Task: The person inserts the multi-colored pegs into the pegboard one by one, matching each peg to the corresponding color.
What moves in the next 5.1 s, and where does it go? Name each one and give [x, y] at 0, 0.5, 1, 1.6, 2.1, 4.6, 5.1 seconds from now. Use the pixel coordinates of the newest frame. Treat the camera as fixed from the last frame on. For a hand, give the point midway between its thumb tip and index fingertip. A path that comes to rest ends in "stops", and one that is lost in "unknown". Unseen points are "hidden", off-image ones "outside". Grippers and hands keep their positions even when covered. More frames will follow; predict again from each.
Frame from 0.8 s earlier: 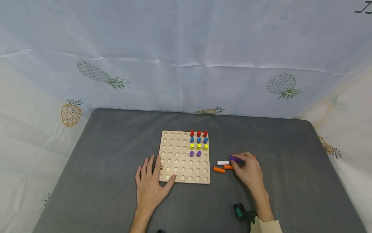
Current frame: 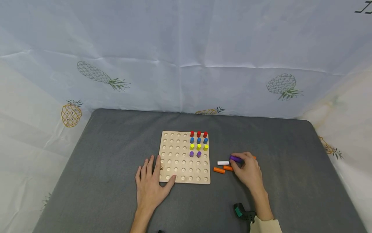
purple peg: [235, 159] [234, 156] [230, 154] [222, 154] [214, 153] [206, 154] [206, 154]
right hand: [233, 160] [233, 158] [229, 157] [221, 157] [213, 157] [205, 157] [205, 157]

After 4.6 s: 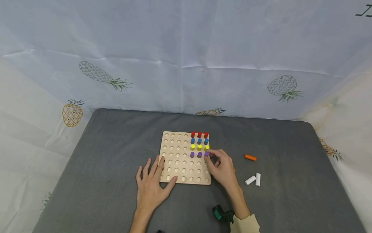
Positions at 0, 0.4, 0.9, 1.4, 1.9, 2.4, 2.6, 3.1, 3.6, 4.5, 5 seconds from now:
orange peg: [219, 171] [219, 171] [219, 171] [219, 171] [219, 171] [219, 171] [220, 171] [220, 171] [219, 169] [215, 165] [213, 164]
right hand: [205, 157] [206, 157] [209, 161] [211, 168] [214, 173] [215, 174] [215, 174] [215, 172] [215, 172] [213, 170] [210, 167]

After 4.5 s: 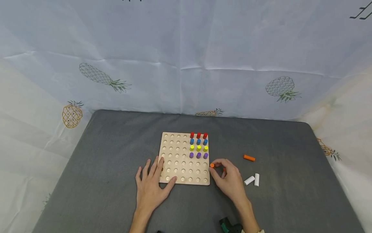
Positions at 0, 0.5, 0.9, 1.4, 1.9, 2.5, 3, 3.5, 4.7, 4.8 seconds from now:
orange peg: [213, 165] [211, 164] [209, 162] [204, 161] [197, 161] [192, 161] stops
right hand: [212, 170] [209, 168] [206, 166] [202, 165] [194, 165] [190, 165] [190, 166] [190, 166] [201, 167] [204, 167]

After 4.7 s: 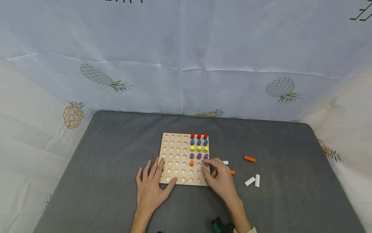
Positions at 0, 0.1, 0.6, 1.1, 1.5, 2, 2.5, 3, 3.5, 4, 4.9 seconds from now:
orange peg: [232, 172] [232, 172] [232, 172] [232, 172] [229, 172] [229, 172] [228, 171] [224, 166] [221, 164] [214, 163] [201, 163]
right hand: [201, 168] [205, 168] [215, 171] [223, 173] [225, 174] [225, 173] [224, 172] [223, 169] [219, 168] [212, 166] [199, 167]

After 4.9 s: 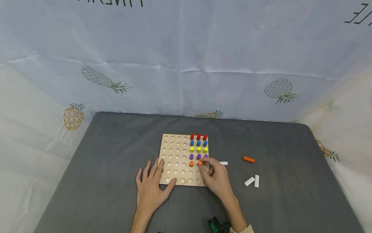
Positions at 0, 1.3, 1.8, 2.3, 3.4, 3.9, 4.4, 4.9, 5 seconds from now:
orange peg: [249, 159] [249, 159] [249, 159] [249, 159] [249, 159] [249, 159] [249, 159] [244, 156] [241, 156]
right hand: [199, 167] [198, 167] [205, 166] [220, 163] [245, 159] [246, 160] [246, 160] [243, 159] [240, 159]

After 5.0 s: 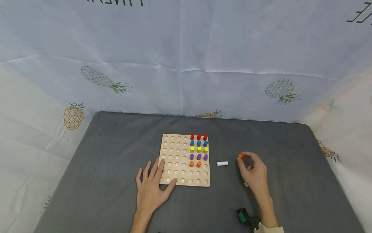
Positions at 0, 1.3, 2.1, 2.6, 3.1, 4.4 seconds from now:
orange peg: [242, 157] [218, 158] [208, 162] stops
left hand: [169, 171] [166, 163] unknown
right hand: [240, 159] [216, 162] [206, 166] [204, 167] [204, 167] [220, 166]

